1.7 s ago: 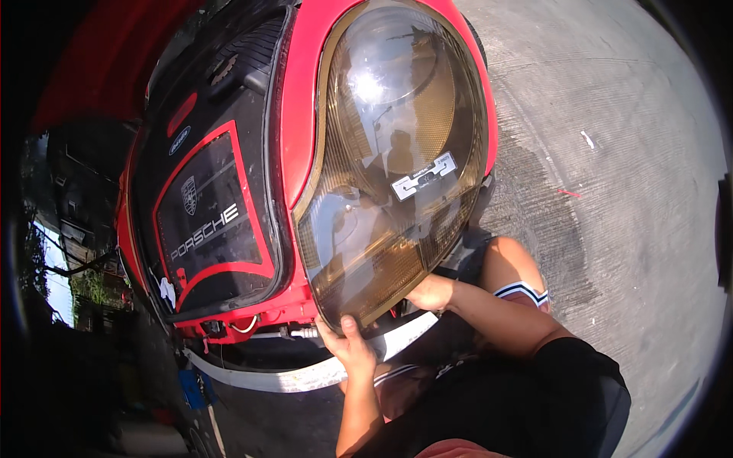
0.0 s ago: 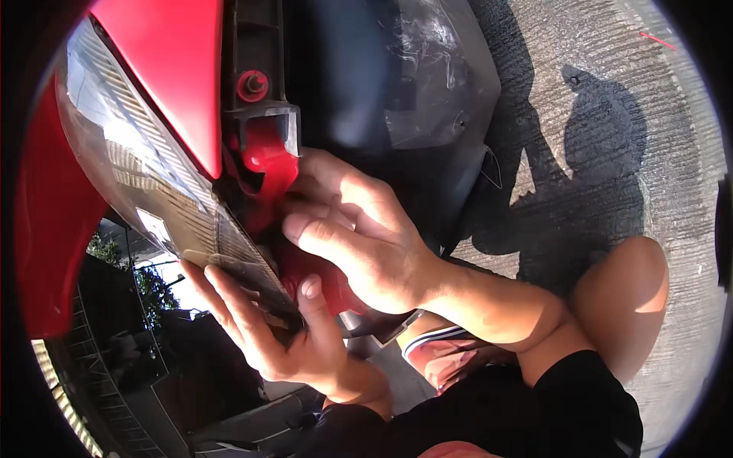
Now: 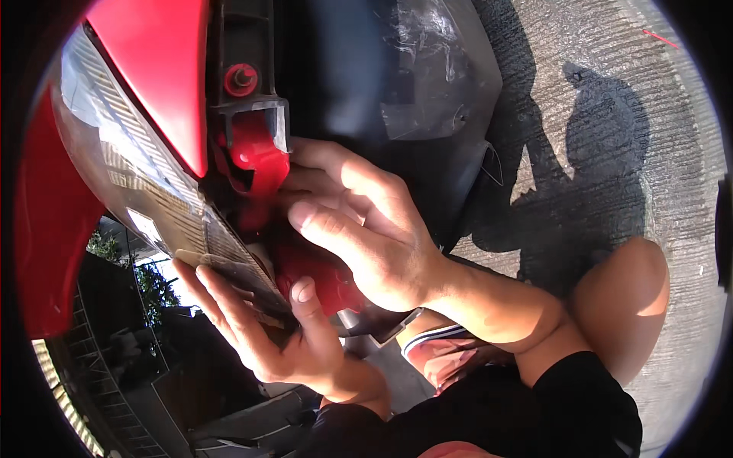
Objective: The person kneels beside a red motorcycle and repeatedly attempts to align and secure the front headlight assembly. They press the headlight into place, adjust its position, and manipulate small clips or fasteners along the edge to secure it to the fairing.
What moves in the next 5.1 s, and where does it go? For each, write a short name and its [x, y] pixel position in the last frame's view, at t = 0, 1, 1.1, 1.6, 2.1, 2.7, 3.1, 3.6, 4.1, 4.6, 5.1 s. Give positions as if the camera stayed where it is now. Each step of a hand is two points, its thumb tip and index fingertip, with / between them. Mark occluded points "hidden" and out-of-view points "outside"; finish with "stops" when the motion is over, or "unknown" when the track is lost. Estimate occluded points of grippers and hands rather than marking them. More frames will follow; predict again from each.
smoky amber headlight assembly: [149, 183] [184, 204] [184, 204] [184, 204] [184, 204] [184, 204] [184, 204] [184, 204] [184, 204] [184, 204] [188, 181]
small dark metal clip: hidden [520, 278] [521, 275] [539, 182] [292, 92] [320, 94] hidden hidden hidden hidden hidden
left hand: [293, 275]/[196, 260] [383, 367]/[374, 329] [384, 367]/[375, 327] [402, 349]/[388, 322] [390, 318]/[380, 304] [391, 339]/[383, 304] [393, 347]/[385, 306] [396, 349]/[389, 302] [345, 299]/[322, 204] [269, 191]/[288, 143] [264, 143]/[283, 98]
right hand: [300, 207]/[277, 145] [522, 277]/[538, 269] [522, 279]/[537, 274] [537, 198]/[535, 181] [312, 97]/[311, 86] [329, 111]/[342, 77] [312, 102]/[295, 40] [301, 123]/[260, 90] [287, 119]/[271, 89] [291, 115]/[268, 92] [286, 100]/[268, 87]

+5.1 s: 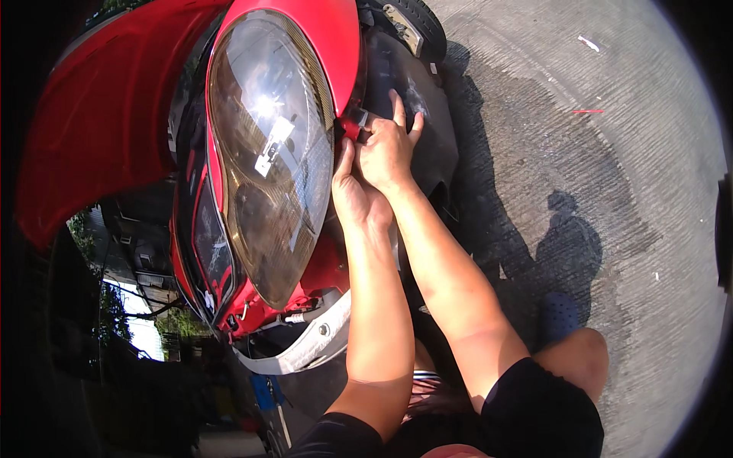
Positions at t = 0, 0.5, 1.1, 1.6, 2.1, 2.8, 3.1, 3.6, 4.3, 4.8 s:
smoky amber headlight assembly: [271, 155] [270, 157] [269, 169] [271, 167] [280, 171] [288, 181] [287, 181] [287, 180] [288, 160] [278, 146]
left hand: [341, 140]/[355, 127] [335, 141]/[342, 119] [349, 143]/[358, 124] [348, 138]/[356, 120] [336, 159]/[342, 137] [331, 164]/[342, 137] [329, 165]/[342, 136] [338, 152]/[355, 122] [352, 196]/[354, 168] [353, 197]/[323, 156]
right hand: [348, 134]/[343, 124] [360, 129]/[361, 110] [355, 124]/[363, 105] [355, 126]/[359, 112] [360, 130]/[364, 110] [361, 125]/[370, 104] [359, 120]/[370, 99] [363, 121]/[372, 95] [351, 124]/[357, 98] [346, 125]/[353, 95]

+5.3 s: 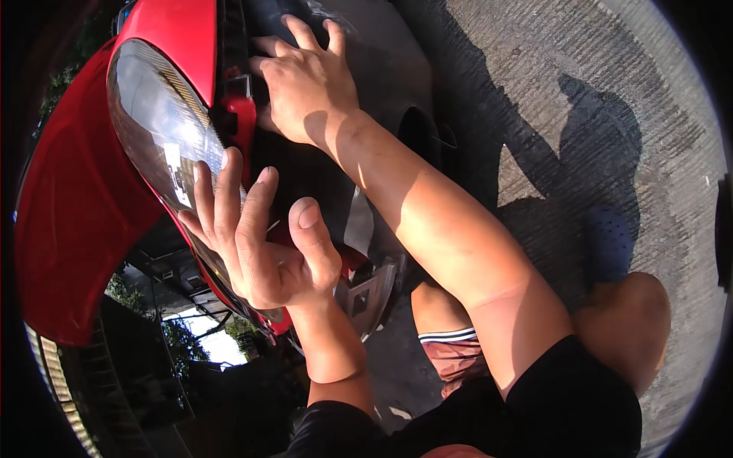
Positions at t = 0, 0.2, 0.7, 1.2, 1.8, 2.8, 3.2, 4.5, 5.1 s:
left hand: [302, 194]/[268, 166] [304, 205]/[280, 178] [246, 256]/[256, 220] [262, 257]/[267, 220] [281, 253]/[282, 219] [290, 252]/[293, 222] [294, 255]/[294, 222] [300, 252]/[305, 222] [305, 252]/[305, 219]
right hand: [270, 104]/[261, 71] [266, 104]/[259, 75] [241, 100]/[268, 70] [227, 117]/[249, 59] [228, 111]/[253, 62] [232, 116]/[256, 59] [230, 116]/[258, 53] [231, 117]/[262, 59] [234, 117]/[259, 62]

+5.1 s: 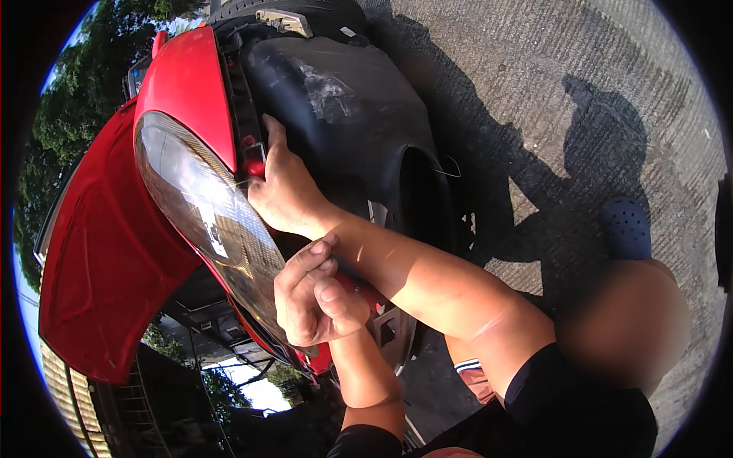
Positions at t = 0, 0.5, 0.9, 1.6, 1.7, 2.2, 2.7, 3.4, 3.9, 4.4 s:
smoky amber headlight assembly: [212, 223] [210, 220] [214, 220] [242, 226] [248, 219] [253, 214] [252, 214] [246, 212] [253, 219] [233, 229]
left hand: [323, 286]/[324, 261] [272, 268]/[253, 255] [274, 235]/[228, 197] [140, 113]/[122, 133] [147, 102]/[135, 120] [172, 135]/[148, 118] [166, 137]/[144, 138] [163, 136]/[144, 138] [156, 145]/[143, 146] [322, 211]/[320, 176]
right hand: [255, 177]/[269, 126] [253, 179]/[258, 137] [258, 193]/[249, 167] [280, 152]/[254, 159] [287, 148]/[258, 153] [289, 160]/[276, 109] [289, 162]/[292, 135] [252, 172]/[245, 166] [287, 169]/[273, 131] [312, 105]/[313, 103]

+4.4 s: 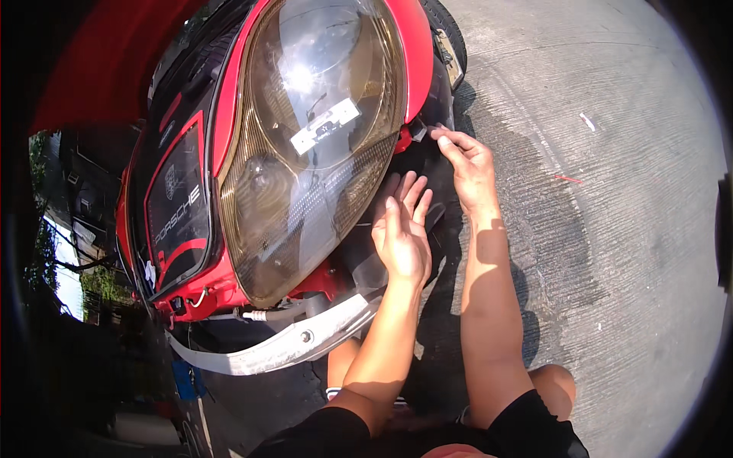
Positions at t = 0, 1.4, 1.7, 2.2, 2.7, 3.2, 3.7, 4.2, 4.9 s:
smoky amber headlight assembly: [307, 143] [307, 143] [307, 143] [307, 143] [307, 143] [307, 143] [307, 143] [307, 143] [304, 120]
left hand: [385, 199]/[395, 176] [388, 126]/[401, 93] [395, 136]/[409, 104] [388, 132]/[405, 100] [393, 127]/[410, 95] [370, 141]/[379, 107] [371, 144]/[389, 113] [347, 162]/[365, 115] [310, 235]/[308, 179]
right hand: [440, 137]/[433, 133] [490, 282]/[499, 268] [485, 299]/[488, 279] [483, 307]/[487, 292] [490, 305]/[491, 277] [490, 308]/[490, 285] [481, 316]/[485, 295] [482, 290]/[488, 275] [424, 114]/[378, 85]

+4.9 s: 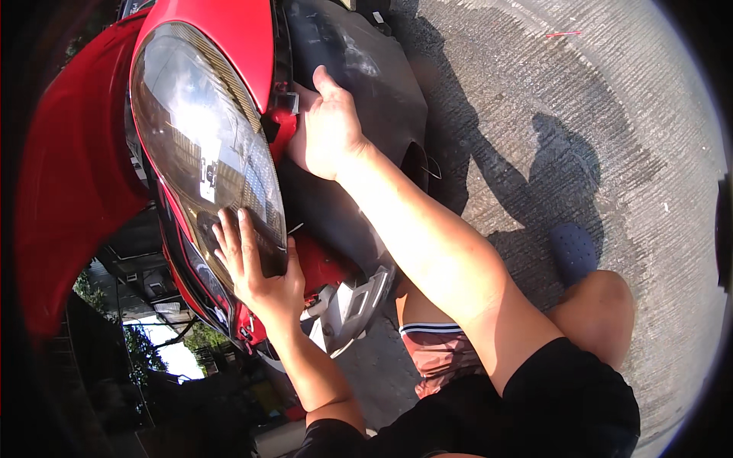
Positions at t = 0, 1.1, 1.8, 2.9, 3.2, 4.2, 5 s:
smoky amber headlight assembly: [212, 160] [233, 173] [234, 172] [229, 167] [229, 167] [220, 167] [220, 163]
left hand: [285, 242]/[243, 207] [209, 15]/[173, 9] [229, 38]/[200, 19] [396, 283]/[378, 259] [398, 262]/[375, 207] [281, 147]/[280, 121] [272, 129]/[277, 96]
right hand: [320, 63]/[256, 74] [317, 69]/[264, 87] [307, 135]/[299, 102] [315, 124]/[294, 99] [309, 122]/[298, 95] [304, 119]/[287, 96] [302, 114]/[296, 77]

